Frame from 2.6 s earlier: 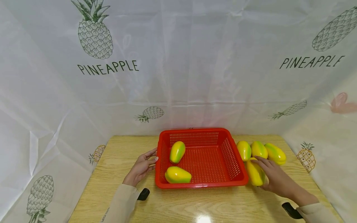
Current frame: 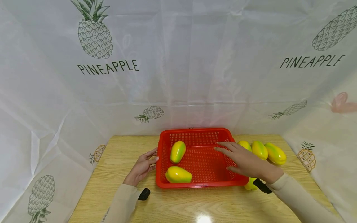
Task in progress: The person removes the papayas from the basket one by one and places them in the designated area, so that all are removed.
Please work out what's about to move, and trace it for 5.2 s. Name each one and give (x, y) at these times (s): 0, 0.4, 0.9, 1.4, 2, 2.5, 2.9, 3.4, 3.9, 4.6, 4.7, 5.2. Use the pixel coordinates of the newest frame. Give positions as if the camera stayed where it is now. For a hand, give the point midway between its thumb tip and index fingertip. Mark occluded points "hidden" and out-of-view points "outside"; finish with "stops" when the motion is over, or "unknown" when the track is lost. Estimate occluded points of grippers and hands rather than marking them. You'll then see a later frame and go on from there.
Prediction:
yellow-green papaya: (178, 175) (178, 175) (178, 175) (178, 175) (179, 177) (182, 176) (187, 170) (200, 160) (220, 155) (248, 157) (252, 159) (263, 166)
right hand: (223, 160) (203, 165) (189, 173) (182, 176) (181, 180) (182, 179) (187, 174) (201, 163) (222, 158) (252, 163) (255, 164) (267, 168)

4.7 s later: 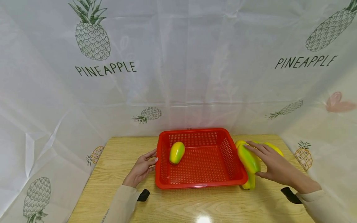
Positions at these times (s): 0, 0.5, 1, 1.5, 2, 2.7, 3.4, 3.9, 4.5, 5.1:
yellow-green papaya: (249, 158) (260, 165) (264, 171) (264, 175) (263, 176) (263, 176) (266, 175) stops
right hand: (252, 163) (264, 167) (267, 174) (268, 180) (266, 181) (264, 180) (265, 180) (265, 178) (257, 157) (225, 142)

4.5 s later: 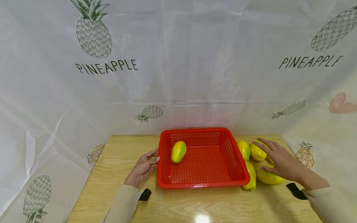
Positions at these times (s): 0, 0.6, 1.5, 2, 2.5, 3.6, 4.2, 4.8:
yellow-green papaya: (178, 152) (178, 152) (178, 152) (178, 152) (177, 154) (209, 141) (235, 145) (277, 159)
right hand: (259, 157) (227, 143) (185, 150) (180, 153) (176, 157) (209, 142) (236, 148) (278, 162)

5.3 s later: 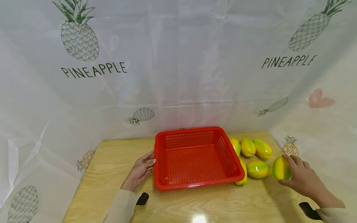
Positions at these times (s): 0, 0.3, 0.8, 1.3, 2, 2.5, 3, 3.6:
yellow-green papaya: (282, 169) (281, 173) (278, 174) (275, 171) stops
right hand: (286, 170) (285, 176) (282, 176) (279, 173) stops

